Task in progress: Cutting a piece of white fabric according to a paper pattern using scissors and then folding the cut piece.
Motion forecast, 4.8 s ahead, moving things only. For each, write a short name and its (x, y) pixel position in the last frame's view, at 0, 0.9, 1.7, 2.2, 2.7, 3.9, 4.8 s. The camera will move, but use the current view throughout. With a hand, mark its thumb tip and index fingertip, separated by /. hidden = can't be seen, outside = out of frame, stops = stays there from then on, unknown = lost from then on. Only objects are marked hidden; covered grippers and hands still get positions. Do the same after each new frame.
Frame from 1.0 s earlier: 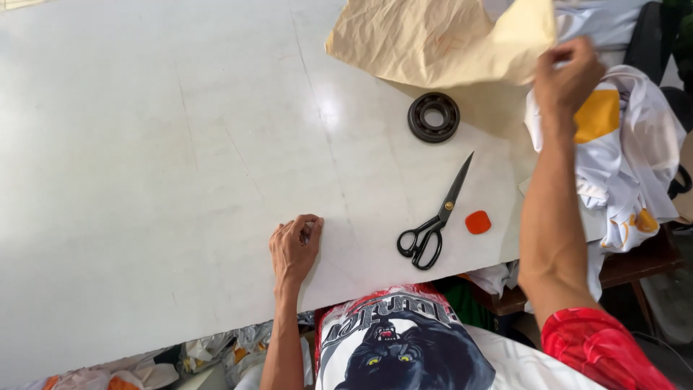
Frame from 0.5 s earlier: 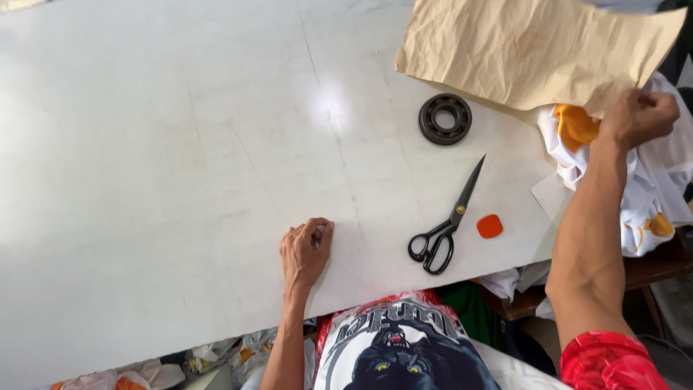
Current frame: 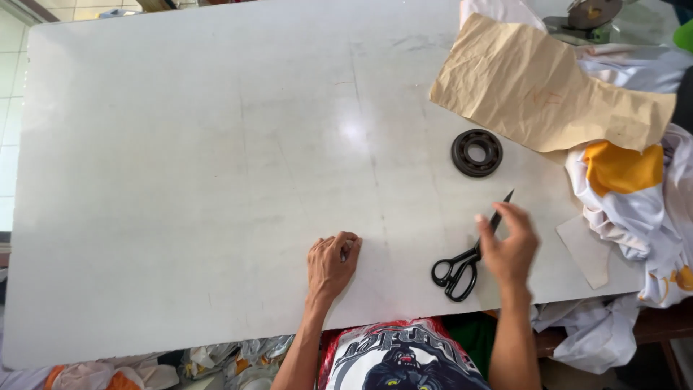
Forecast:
left hand: (357, 239)/(353, 243) (359, 241)/(355, 246) (357, 241)/(355, 246) (356, 243)/(353, 247) (358, 249)/(354, 251) (165, 210)/(167, 216) (166, 212)/(165, 214)
right hand: (481, 217)/(493, 206) (451, 186)/(481, 157) (463, 172)/(493, 150) (429, 214)/(442, 220) (423, 233)/(438, 254) (427, 224)/(445, 250) (442, 225)/(455, 237)

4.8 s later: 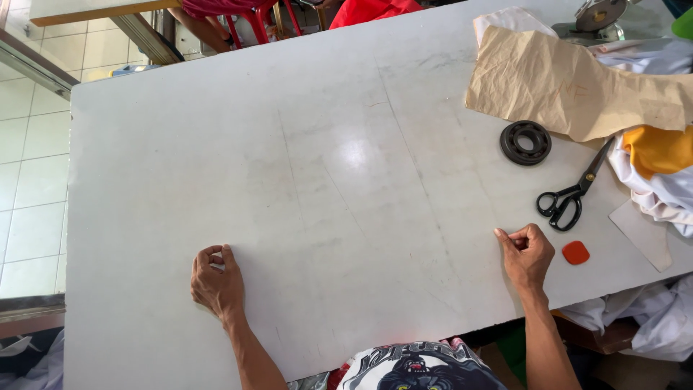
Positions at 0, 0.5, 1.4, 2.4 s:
left hand: (223, 251)/(222, 254) (223, 251)/(222, 253) (227, 247)/(224, 251) (437, 331)/(408, 292)
right hand: (496, 230)/(512, 241) (496, 231)/(512, 242) (485, 226)/(502, 244) (371, 248)/(388, 253)

